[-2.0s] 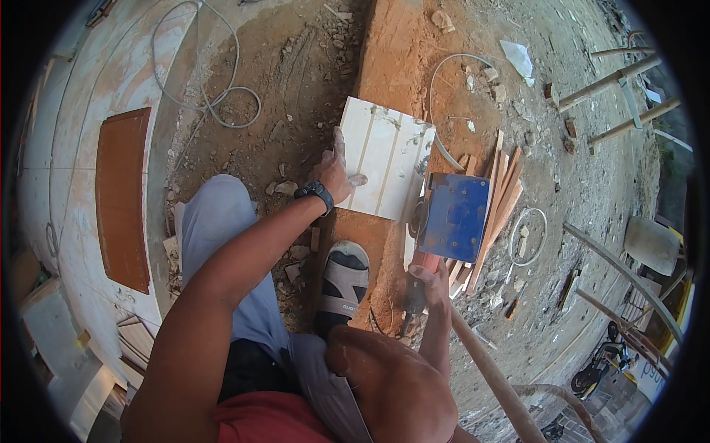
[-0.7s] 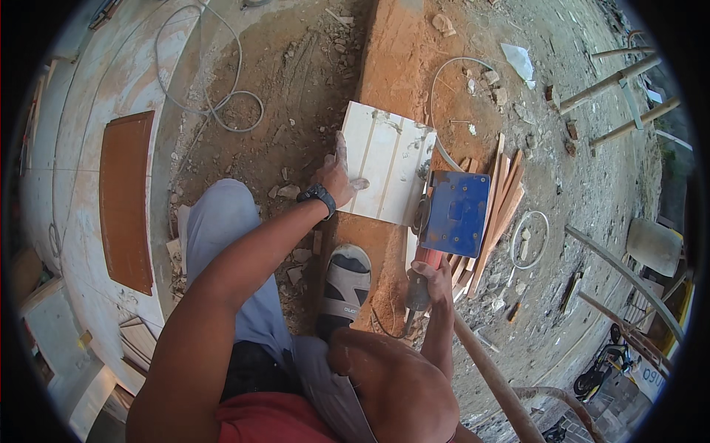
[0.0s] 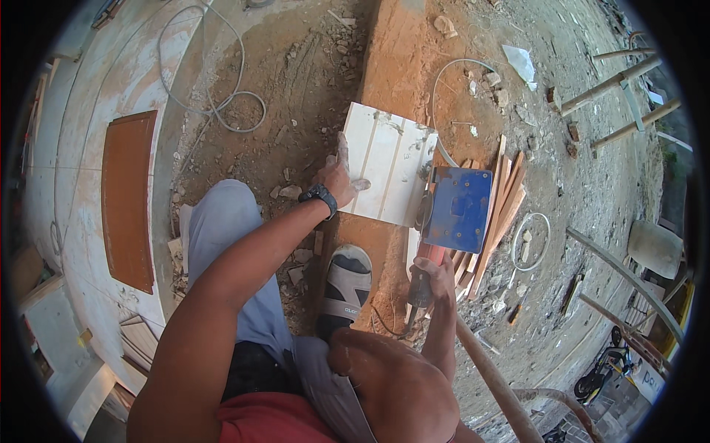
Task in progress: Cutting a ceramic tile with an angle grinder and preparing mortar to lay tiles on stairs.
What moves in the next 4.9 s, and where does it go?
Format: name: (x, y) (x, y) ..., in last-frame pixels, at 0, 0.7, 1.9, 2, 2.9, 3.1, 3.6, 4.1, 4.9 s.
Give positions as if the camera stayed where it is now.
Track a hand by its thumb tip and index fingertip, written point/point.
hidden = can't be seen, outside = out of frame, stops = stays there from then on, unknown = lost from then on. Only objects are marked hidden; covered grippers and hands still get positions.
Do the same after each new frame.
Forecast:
red angle grinder with blue guard plate: (444, 233) (444, 229) (449, 222) (448, 221) (450, 218) (451, 217) (452, 212) (452, 209) (454, 204)
right hand: (418, 261)/(426, 247) (419, 256)/(425, 246) (422, 250)/(429, 240) (422, 249)/(429, 239) (423, 246)/(429, 236) (425, 244)/(431, 234) (426, 241)/(432, 230) (426, 238)/(431, 229) (428, 234)/(433, 224)

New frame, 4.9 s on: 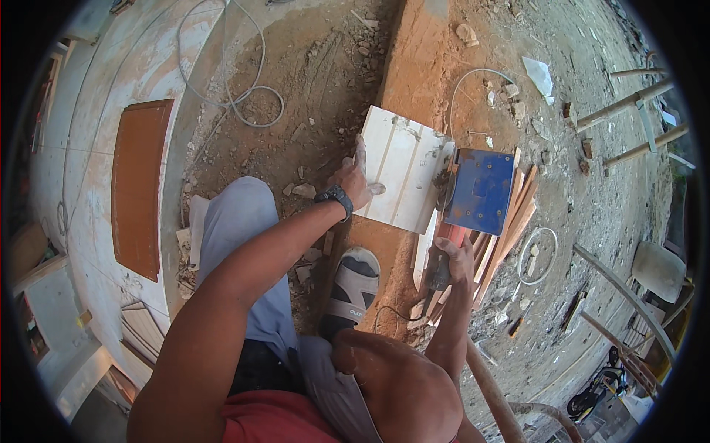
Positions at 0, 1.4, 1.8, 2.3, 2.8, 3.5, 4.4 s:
red angle grinder with blue guard plate: (466, 214) (467, 205) (469, 202) (469, 200) (470, 197) (472, 191) (474, 185)
right hand: (438, 241)/(443, 232) (442, 232)/(446, 224) (443, 229)/(447, 223) (444, 226)/(447, 221) (446, 222)/(449, 216) (447, 217)/(451, 212) (453, 208)/(454, 205)

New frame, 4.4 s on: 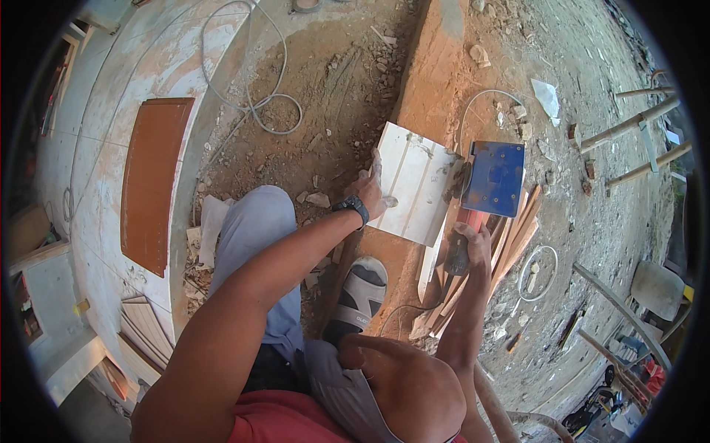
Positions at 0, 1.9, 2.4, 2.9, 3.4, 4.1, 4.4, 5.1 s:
red angle grinder with blue guard plate: (480, 202) (481, 190) (480, 208) (467, 245) (456, 269) (448, 281) (448, 281) (451, 275)
right hand: (460, 223)/(461, 221) (461, 214)/(462, 209) (455, 233)/(458, 227) (441, 272)/(446, 262) (428, 296)/(436, 285) (420, 306)/(429, 291) (420, 307)/(429, 294) (423, 301)/(432, 290)

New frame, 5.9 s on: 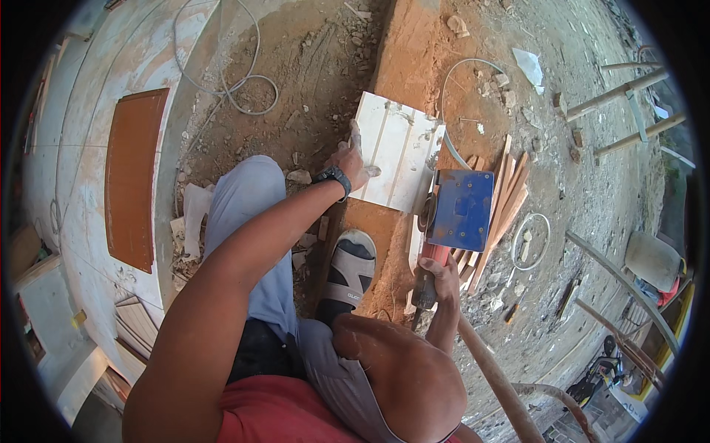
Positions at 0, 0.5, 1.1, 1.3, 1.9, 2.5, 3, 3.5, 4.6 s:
red angle grinder with blue guard plate: (448, 231) (452, 222) (455, 213) (454, 215) (446, 236) (442, 247) (438, 251) (447, 249) (475, 231)
right hand: (423, 261)/(429, 251) (428, 251)/(432, 242) (429, 241)/(434, 234) (429, 244)/(434, 236) (422, 268)/(427, 255) (418, 278)/(425, 264) (413, 282)/(420, 266) (419, 276)/(436, 258) (457, 247)/(461, 237)

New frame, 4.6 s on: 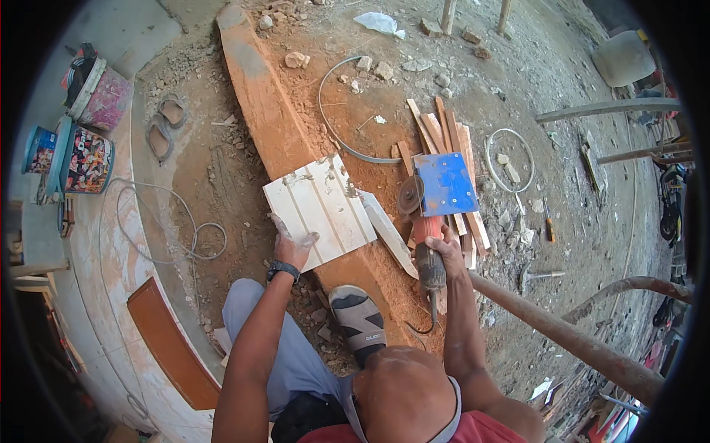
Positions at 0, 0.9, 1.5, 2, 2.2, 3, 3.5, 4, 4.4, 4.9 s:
wood-pattern ceramic tile: (321, 212) (316, 214) (313, 215) (313, 218) (310, 218) (275, 217) (49, 209) hidden hidden hidden
red angle grinder with blue guard plate: (434, 208) (404, 147) (411, 142) (394, 131) (391, 130) (372, 126) (372, 126) hidden hidden hidden
right hand: (425, 237)/(430, 221) (395, 181)/(403, 166) (403, 174)/(400, 168) (393, 162)/(392, 162) (395, 182)/(410, 176) (395, 206)/(397, 206) (84, 123)/(95, 145) unknown

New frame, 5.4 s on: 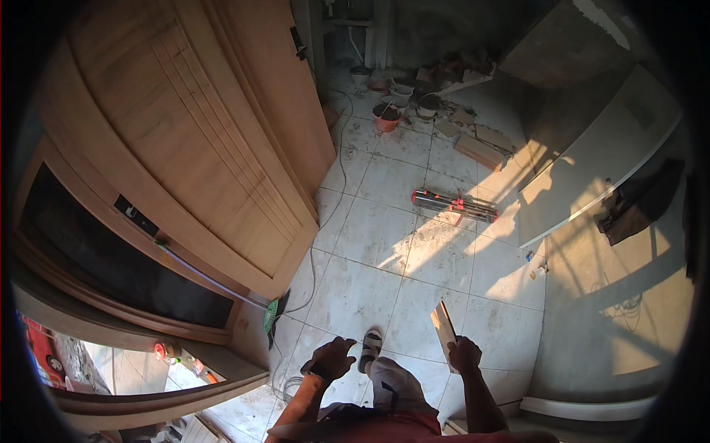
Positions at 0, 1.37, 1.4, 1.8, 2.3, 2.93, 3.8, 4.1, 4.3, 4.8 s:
wood-pattern ceramic tile: (446, 332) (424, 109) (418, 103) (397, 66) (377, 88) (378, 72) (391, 55) (401, 55) (405, 58) (411, 75)
left hand: (357, 353)/(351, 338) (377, 74)/(376, 77) (373, 72)/(372, 76) (350, 62)/(346, 65) (345, 65)/(341, 69) (361, 60)/(360, 64) (390, 52)/(389, 55) (397, 51)/(397, 54) (400, 53)/(400, 56) (411, 70)/(410, 73)
right hand: (447, 339)/(453, 338) (420, 113)/(421, 117) (417, 104)/(419, 108) (396, 66)/(399, 70) (375, 86)/(376, 90) (375, 70)/(377, 72) (393, 63)/(394, 68) (402, 66)/(401, 71) (414, 65)/(413, 70) (407, 77)/(404, 78)

